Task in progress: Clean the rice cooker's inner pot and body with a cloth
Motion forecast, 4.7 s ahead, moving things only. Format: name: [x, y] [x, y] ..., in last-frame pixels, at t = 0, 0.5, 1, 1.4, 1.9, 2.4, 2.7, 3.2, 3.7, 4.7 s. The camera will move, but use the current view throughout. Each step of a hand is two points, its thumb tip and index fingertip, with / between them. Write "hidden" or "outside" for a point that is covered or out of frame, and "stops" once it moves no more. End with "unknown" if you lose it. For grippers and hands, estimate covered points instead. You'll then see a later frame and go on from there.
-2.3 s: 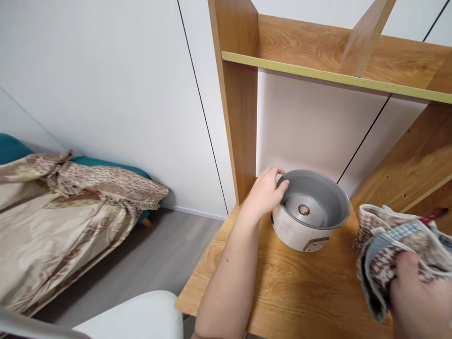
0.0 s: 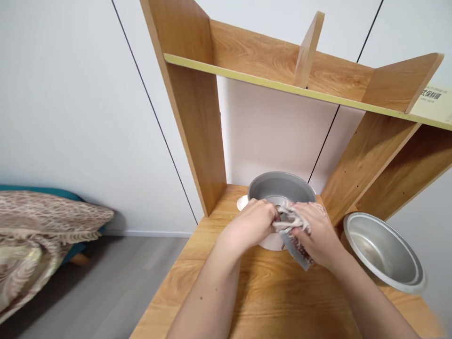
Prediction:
left hand: [271, 226]/[273, 232] [270, 230]/[272, 238] [261, 228]/[265, 236] [270, 226]/[269, 237] [274, 227]/[274, 235] [272, 228]/[272, 236] [265, 228]/[267, 238] [267, 228]/[267, 234] [269, 228]/[267, 236] [268, 230]/[260, 235]
right hand: [293, 225]/[290, 211] [284, 236]/[295, 233] [275, 231]/[287, 230] [280, 231]/[294, 229] [284, 230]/[296, 229] [284, 229]/[295, 231] [280, 226]/[290, 232] [282, 229]/[295, 230] [284, 228]/[296, 231] [284, 224]/[278, 218]

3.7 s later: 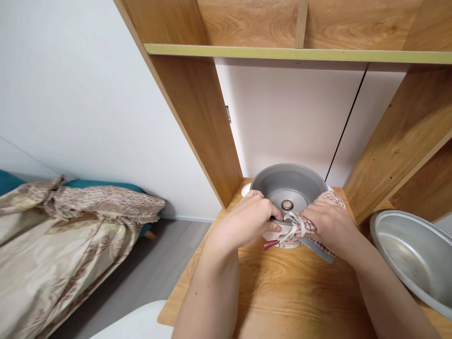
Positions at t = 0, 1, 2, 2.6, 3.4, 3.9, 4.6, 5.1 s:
patterned cleaning cloth: [305, 227] [302, 225] [305, 222] stops
right hand: [293, 225]/[307, 229] [292, 222]/[287, 213] [298, 221]/[293, 212] [293, 221]/[292, 218] [292, 225]/[296, 215] [291, 225]/[296, 220] stops

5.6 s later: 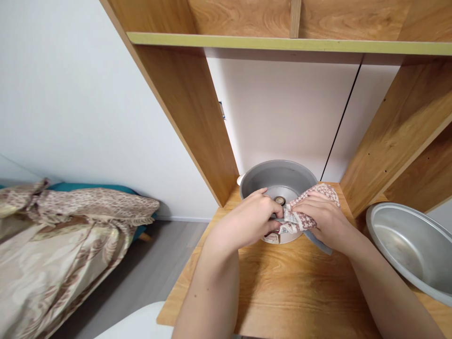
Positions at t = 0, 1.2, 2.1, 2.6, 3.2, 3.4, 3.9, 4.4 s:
patterned cleaning cloth: [307, 213] [310, 210] [311, 212] [362, 188] [322, 223] stops
left hand: [275, 224]/[272, 231] [272, 222]/[275, 224] [283, 228]/[278, 233] stops
right hand: [304, 217]/[292, 221] [301, 216]/[295, 214] [304, 217]/[299, 214] [367, 167]/[357, 170] [315, 210]/[317, 196] [314, 218]/[318, 192] [320, 199]/[317, 193] [320, 202]/[318, 196]

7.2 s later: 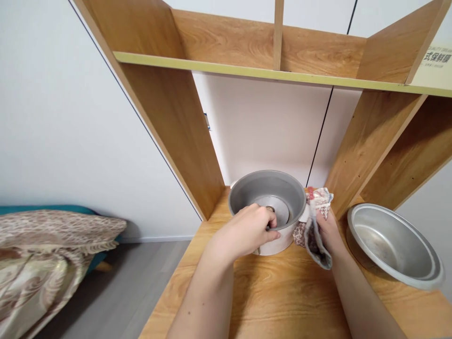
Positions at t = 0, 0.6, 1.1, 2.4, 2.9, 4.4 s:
patterned cleaning cloth: [315, 224] [290, 224] [294, 219] [294, 218] [298, 217] [310, 219]
left hand: [275, 235]/[270, 237] [269, 233]/[263, 238] [268, 236]/[261, 239] [264, 235]/[261, 238] [268, 236]/[265, 239] [280, 234]/[277, 236]
right hand: [311, 209]/[307, 200] [284, 234]/[277, 214] [303, 229]/[285, 211] [297, 230]/[286, 206] [298, 218]/[292, 201] [305, 221]/[314, 204]

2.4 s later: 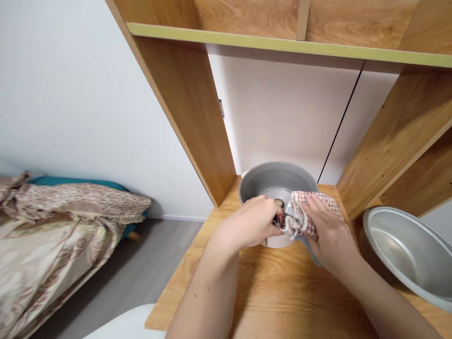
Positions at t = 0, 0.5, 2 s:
patterned cleaning cloth: [305, 214] [310, 213] [321, 217]
left hand: [273, 228]/[269, 231] [277, 230]/[273, 233] [289, 228]/[286, 230]
right hand: [307, 226]/[298, 201] [309, 214]/[304, 196] [316, 218]/[326, 202]

